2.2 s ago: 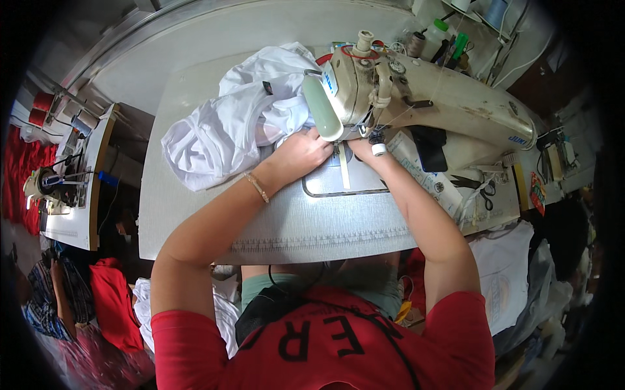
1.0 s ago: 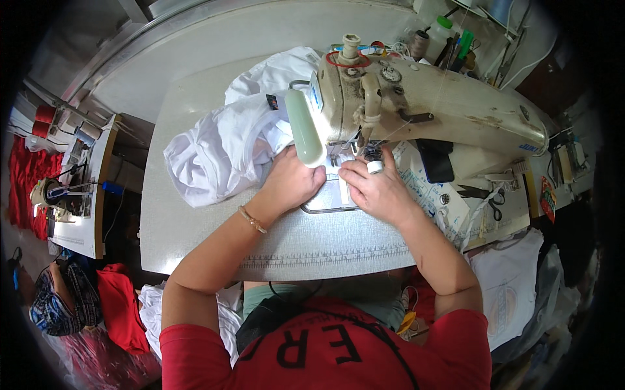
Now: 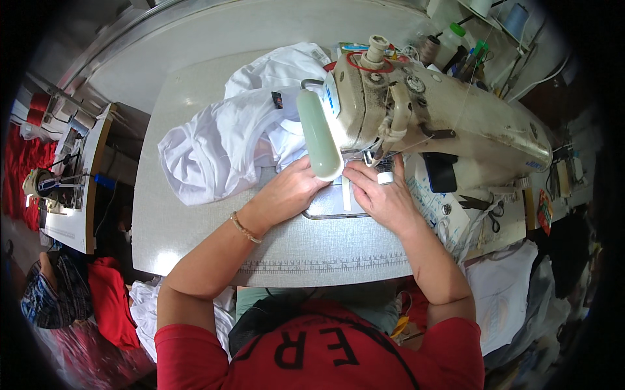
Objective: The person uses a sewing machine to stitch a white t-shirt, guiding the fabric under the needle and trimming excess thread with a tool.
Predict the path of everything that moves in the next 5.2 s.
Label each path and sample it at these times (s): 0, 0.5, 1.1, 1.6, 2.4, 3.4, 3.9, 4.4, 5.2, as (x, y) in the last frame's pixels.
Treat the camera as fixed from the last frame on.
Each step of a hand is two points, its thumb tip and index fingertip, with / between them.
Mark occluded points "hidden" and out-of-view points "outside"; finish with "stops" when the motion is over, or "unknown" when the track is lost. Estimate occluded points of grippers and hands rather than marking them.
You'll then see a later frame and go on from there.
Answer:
white t-shirt with logo print: (244, 127) (244, 129) (243, 129) (244, 128) (245, 132) (246, 127) (246, 126) (246, 125) (239, 115)
left hand: (323, 187)/(333, 178) (320, 186)/(328, 178) (318, 183)/(332, 174) (318, 182)/(331, 175) (317, 183)/(331, 177) (319, 179)/(332, 172) (323, 175)/(333, 166) (321, 173)/(331, 165) (315, 120)/(313, 115)
right hand: (356, 188)/(348, 172) (359, 184)/(349, 169) (359, 183)/(348, 168) (358, 180)/(348, 164) (372, 197)/(366, 178) (481, 205)/(489, 182) (487, 205)/(497, 183) (486, 201)/(498, 182) (355, 130)/(348, 136)

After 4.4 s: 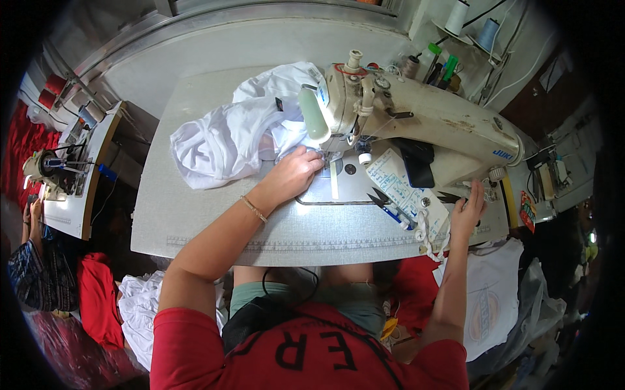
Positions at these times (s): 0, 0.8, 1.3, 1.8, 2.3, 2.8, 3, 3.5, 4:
white t-shirt with logo print: (250, 127) (245, 120) (251, 133) (241, 180) (233, 202) (150, 306) (217, 207) (241, 207) (329, 302)
left hand: (313, 171)/(321, 165) (309, 127)/(307, 123) (299, 180)/(297, 183) (284, 264)/(284, 254) (122, 253)/(120, 247) (39, 228)/(30, 208) (109, 138)/(101, 122) (166, 257)/(171, 254) (90, 188)/(110, 173)
right hand: (465, 199)/(474, 180) (343, 137)/(337, 142) (338, 148)/(340, 146) (294, 255)/(279, 241) (316, 241)/(306, 233) (301, 266)/(283, 248) (334, 204)/(345, 162) (338, 229)/(341, 201) (517, 253)/(526, 216)

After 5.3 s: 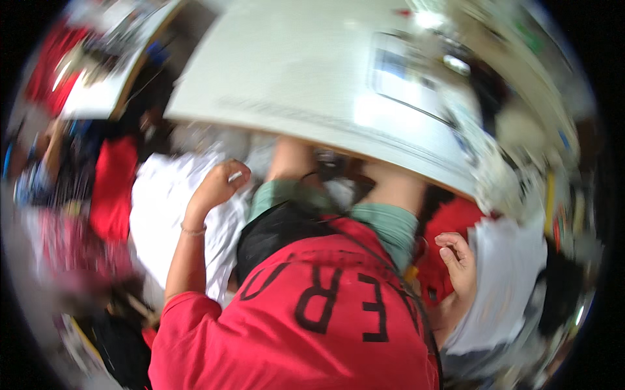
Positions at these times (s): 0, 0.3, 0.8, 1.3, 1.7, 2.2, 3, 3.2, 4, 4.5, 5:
white t-shirt with black neck label: hidden (186, 216) (170, 225) (203, 214) (155, 221) (127, 131) (145, 16) (205, 33) (235, 48) (268, 82) (268, 70)
left hand: (246, 179)/(247, 175) (205, 216)/(192, 205) (217, 190)/(210, 191) (198, 184)/(196, 175) (77, 216)/(75, 210) unknown
right hand: (440, 249)/(439, 240) (310, 184)/(303, 180) (245, 198)/(239, 185) (254, 195)/(255, 182) (232, 210)/(215, 182) (209, 56)/(220, 77) unknown

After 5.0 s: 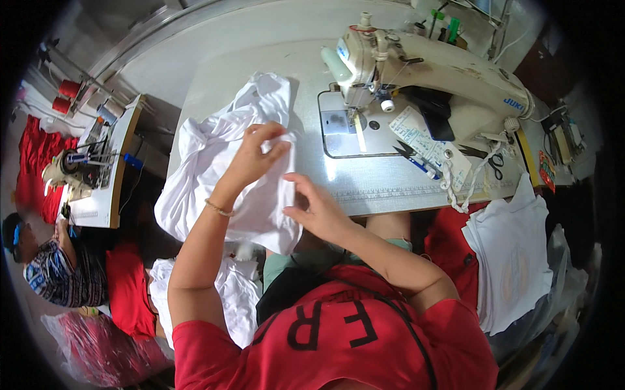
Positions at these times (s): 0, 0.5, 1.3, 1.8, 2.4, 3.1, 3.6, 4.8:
white t-shirt with black neck label: (234, 171) (269, 171) (269, 160) (268, 159) (265, 164) (266, 158) stops
left hand: (285, 146)/(280, 134) (290, 85)/(293, 67) (352, 155)/(354, 124) (354, 131)/(351, 133) (348, 150)/(343, 149) (347, 153)/(342, 146) (348, 144)/(341, 135) (345, 132)/(339, 115)
right hand: (286, 213)/(285, 179) (327, 191)/(305, 182) (354, 151)/(354, 145) (352, 150)/(354, 150) (354, 147)/(351, 146) (354, 149)/(356, 149) (363, 151)/(358, 141) (364, 145)/(355, 134)

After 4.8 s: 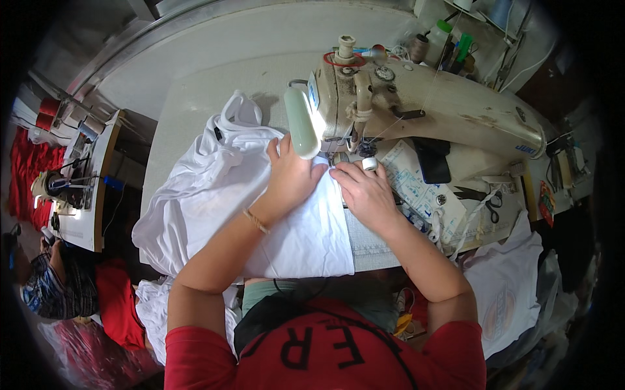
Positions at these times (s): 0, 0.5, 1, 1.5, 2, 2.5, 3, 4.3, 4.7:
white t-shirt with black neck label: (237, 195) (235, 196) (236, 196) (235, 196) (236, 195) (235, 194) (237, 194) (229, 207) (224, 216)
left hand: (325, 170)/(320, 149) (328, 196)/(328, 171) (327, 194)/(328, 170) (327, 196)/(329, 173) (320, 185)/(327, 164) (320, 157)/(321, 149) (311, 144)/(308, 135) (323, 187)/(328, 167) (312, 208)/(309, 195)
right hand: (346, 187)/(336, 174) (346, 186)/(338, 173) (477, 180)/(483, 168) (478, 194)/(484, 174) (474, 197)/(475, 177) (543, 128)/(551, 120) (540, 127)/(535, 128) (342, 156)/(342, 152) (321, 206)/(324, 202)

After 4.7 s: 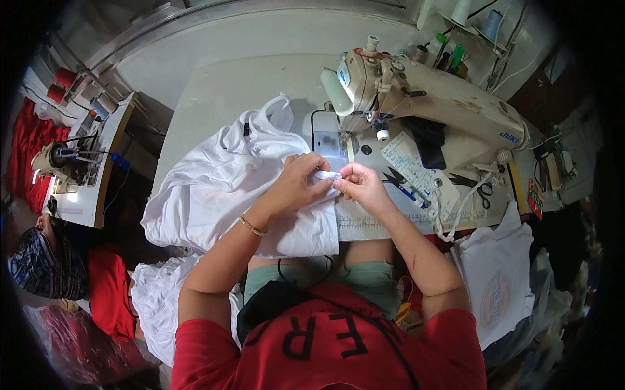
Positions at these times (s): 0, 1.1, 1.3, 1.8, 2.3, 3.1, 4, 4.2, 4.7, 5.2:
white t-shirt with black neck label: (242, 187) (239, 188) (235, 187) (229, 194) (229, 195) (258, 191) (270, 110) (275, 118) (274, 97) (276, 93)
left hand: (326, 183)/(324, 171) (324, 179)/(319, 183) (322, 167)/(316, 180) (309, 179)/(304, 176) (307, 195)/(304, 188) (293, 180)/(289, 175) (305, 156)/(302, 149) (329, 188)/(329, 182) (324, 152)/(327, 145) (329, 145)/(333, 139)
right hand: (334, 182)/(336, 180) (327, 204)/(326, 199) (319, 224)/(313, 217) (322, 180)/(312, 160) (315, 196)/(315, 192) (310, 199)/(308, 187) (320, 199)/(308, 187) (358, 202)/(350, 188) (376, 142)/(380, 128) (347, 130)/(348, 125)

